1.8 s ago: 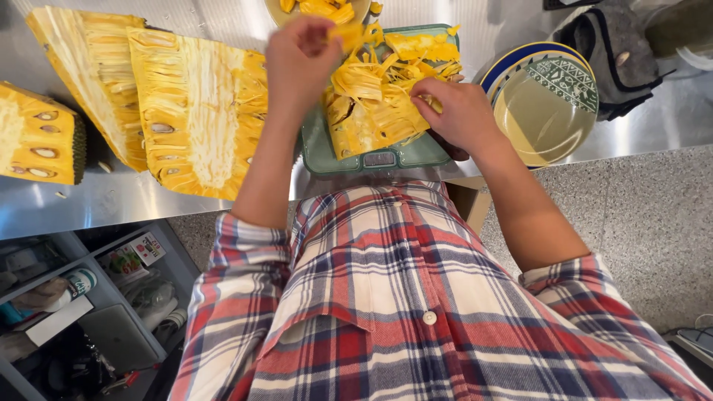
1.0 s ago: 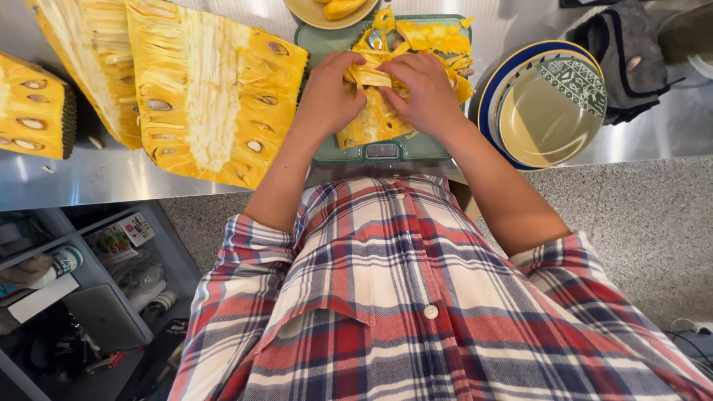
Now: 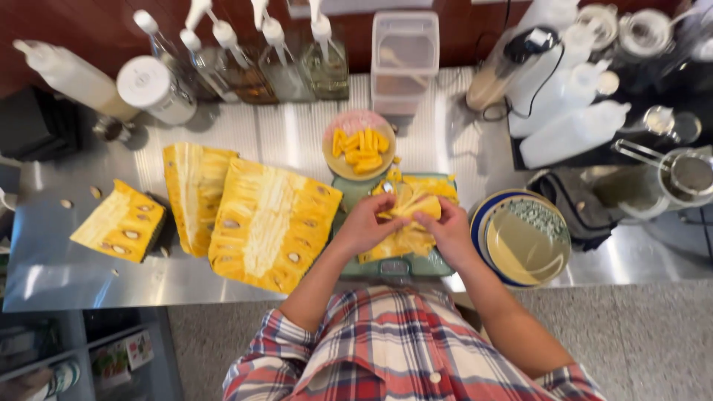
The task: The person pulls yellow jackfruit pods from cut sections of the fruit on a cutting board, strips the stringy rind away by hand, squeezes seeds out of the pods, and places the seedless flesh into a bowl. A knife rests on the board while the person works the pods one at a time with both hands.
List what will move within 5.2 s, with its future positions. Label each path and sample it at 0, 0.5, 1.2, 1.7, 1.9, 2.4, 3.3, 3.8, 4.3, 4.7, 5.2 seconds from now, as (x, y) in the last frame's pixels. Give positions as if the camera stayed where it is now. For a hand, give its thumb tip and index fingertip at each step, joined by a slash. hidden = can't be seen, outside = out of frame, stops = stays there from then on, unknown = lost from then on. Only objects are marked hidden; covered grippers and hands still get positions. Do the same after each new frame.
plump yellow jackfruit pod: (421, 208) (422, 204) (424, 202) (425, 204) (423, 210) (422, 209) (419, 211) (430, 203) (424, 207) (433, 213) (435, 212)
bunch of stringy jackfruit fibres: (399, 208) (395, 208) (403, 179) (407, 181) (404, 186) (403, 188) (400, 185) (409, 180) (405, 182) (404, 190) (418, 196)
left hand: (406, 221)/(395, 214) (401, 208)/(404, 198) (399, 194)/(399, 171) (406, 206)/(408, 191) (400, 204)/(404, 195) (404, 217)/(402, 203) (411, 216)/(404, 204) (415, 207)/(411, 196) (411, 210)/(412, 203) (403, 220)/(397, 213) (413, 204)/(414, 186)
right hand: (418, 217)/(417, 205) (421, 216)/(428, 205) (422, 222)/(423, 199) (422, 212)/(422, 193) (422, 215)/(420, 199) (424, 216)/(418, 198) (419, 226)/(416, 200) (428, 213)/(426, 192) (422, 219)/(418, 198) (439, 217)/(432, 200) (442, 221)/(435, 208)

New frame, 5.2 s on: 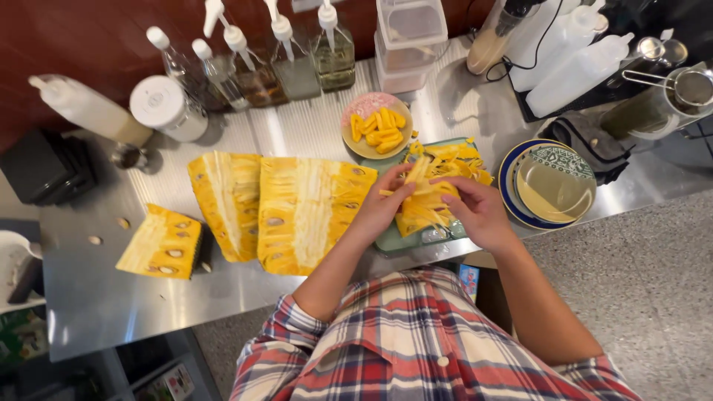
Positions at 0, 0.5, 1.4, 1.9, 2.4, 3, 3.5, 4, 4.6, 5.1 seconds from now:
plump yellow jackfruit pod: (437, 189) (439, 199) (441, 192) (436, 183) (443, 191) (531, 196) (518, 186) (489, 181) (457, 199) (459, 215)
bunch of stringy jackfruit fibres: (416, 176) (408, 179) (409, 170) (410, 170) (431, 181) (439, 160) (429, 175) (426, 170) stops
left hand: (413, 184)/(411, 166) (410, 192)/(393, 163) (404, 184)/(420, 184) (413, 187)/(421, 193) (427, 198)/(430, 209) (429, 178)/(434, 186) (417, 188)/(424, 169) (470, 190)/(469, 170) (457, 202)/(460, 175) (450, 215)/(457, 192)
right hand: (445, 198)/(436, 185) (439, 211)/(441, 193) (452, 192)/(438, 182) (445, 188)/(448, 171) (445, 202)/(444, 182) (542, 202)/(538, 187) (531, 192)/(526, 177) (502, 180)/(495, 171) (460, 195)/(456, 189) (454, 206)/(448, 200)

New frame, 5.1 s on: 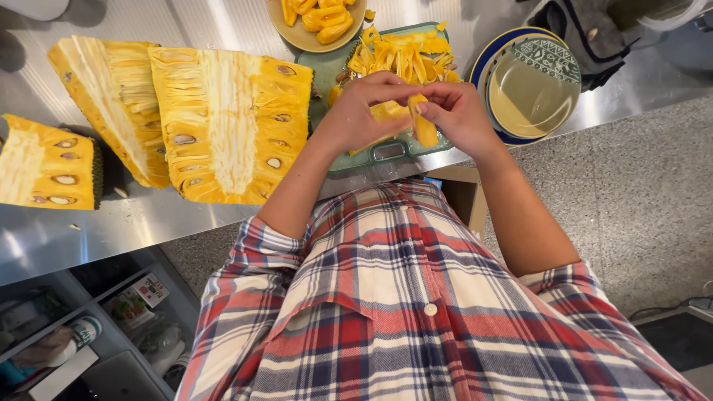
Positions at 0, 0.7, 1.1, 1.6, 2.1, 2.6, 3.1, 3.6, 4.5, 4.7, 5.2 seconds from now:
plump yellow jackfruit pod: (422, 119) (423, 122) (422, 113) (423, 112) (422, 103) (455, 69) (440, 67) (392, 69) (360, 65) (361, 71) (372, 74)
left hand: (411, 120)/(421, 88) (406, 112)/(411, 104) (396, 87)/(401, 84) (406, 107)/(408, 94) (394, 101)/(394, 98) (352, 68)/(349, 66) (370, 87)/(359, 69) (379, 78)/(389, 56) (362, 83)/(351, 44) (357, 89)/(355, 51) (376, 89)/(373, 54)
right hand: (418, 106)/(410, 97) (426, 99)/(408, 118) (434, 99)/(407, 115) (417, 114)/(414, 124) (431, 102)/(413, 102) (470, 67)/(455, 56) (443, 81)/(450, 58) (413, 107)/(407, 81) (382, 85)/(377, 74) (391, 71)/(383, 65) (375, 82)/(371, 54)

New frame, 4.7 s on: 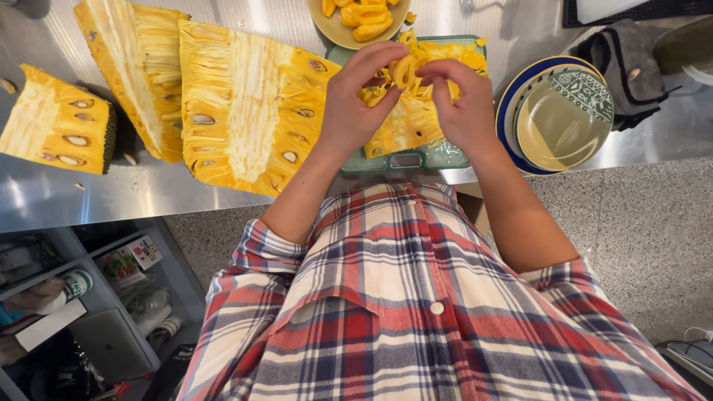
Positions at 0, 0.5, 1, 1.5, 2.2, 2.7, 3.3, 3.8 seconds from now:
plump yellow jackfruit pod: (403, 72) (413, 77) (402, 83) (404, 75) (400, 78) (407, 85) (420, 89) (405, 74)
left hand: (398, 89)/(405, 51) (415, 92)/(418, 57) (402, 91)/(410, 54) (397, 75)/(409, 69) (404, 81)/(409, 82) (409, 90)/(407, 84) (411, 104)/(418, 79) (406, 80)/(405, 70)
right hand: (432, 77)/(424, 70) (415, 85)/(415, 56) (420, 84)/(413, 64) (414, 80)/(409, 69) (411, 92)/(413, 86) (416, 90)/(422, 82) (428, 90)/(425, 92) (446, 90)/(437, 93)

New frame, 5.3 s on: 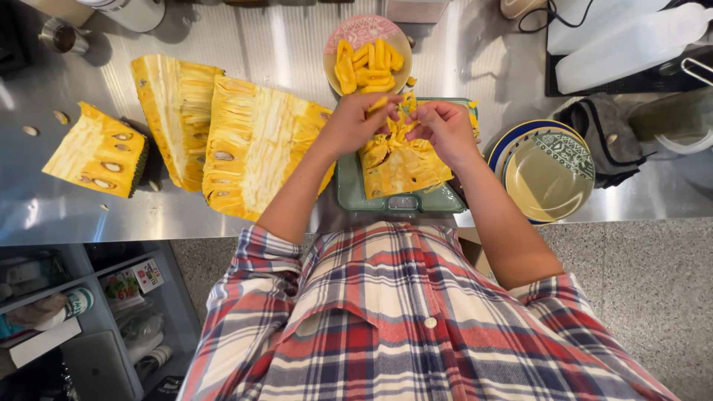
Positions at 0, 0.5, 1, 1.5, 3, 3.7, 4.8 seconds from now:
plump yellow jackfruit pod: (379, 105) (389, 69) hidden hidden hidden hidden hidden
small partly stripped jackfruit section: (403, 166) (403, 166) (403, 166) (403, 166) (373, 166) (390, 162) (393, 168)
thin jackfruit scrap: (410, 117) (438, 116) (521, 212) hidden hidden hidden hidden
left hand: (393, 111)/(402, 101) (401, 72)/(381, 43) (473, 179)/(477, 173) (491, 233)/(497, 225) (365, 157)/(364, 156) (397, 170)/(368, 143) (379, 162)/(375, 128)
right hand: (424, 109)/(417, 113) (451, 108)/(437, 114) (525, 214)/(530, 211) (519, 264)/(523, 268) (381, 170)/(397, 144) (395, 167)/(379, 126) (385, 162)/(358, 145)

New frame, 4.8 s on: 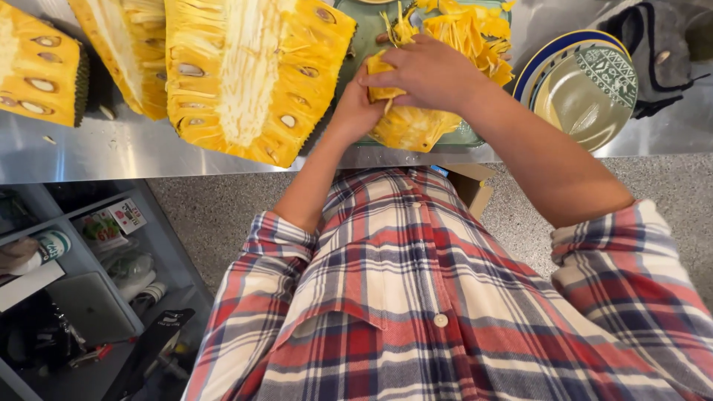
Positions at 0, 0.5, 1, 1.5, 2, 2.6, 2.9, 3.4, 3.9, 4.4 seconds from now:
jackfruit pod wrapped in fibres: (384, 74) (401, 57) (391, 60) (391, 58) (401, 58) (401, 54) (405, 59) (398, 59) (395, 56) (395, 53)
left hand: (388, 101)/(382, 54) (394, 90)/(388, 57) (394, 86)/(384, 51) (386, 83)/(383, 48) (388, 75)/(386, 52) (387, 71)/(390, 53) (389, 73)/(386, 41) (391, 82)/(389, 41) (390, 78)/(391, 45) (393, 75)/(394, 47)
right hand: (397, 104)/(364, 83) (405, 76)/(395, 62) (389, 79)/(391, 46) (388, 81)/(398, 43) (395, 84)/(401, 53) (398, 83)/(418, 44) (408, 79)/(420, 48) (412, 87)/(409, 76) (400, 81)/(402, 45) (397, 79)/(396, 47)

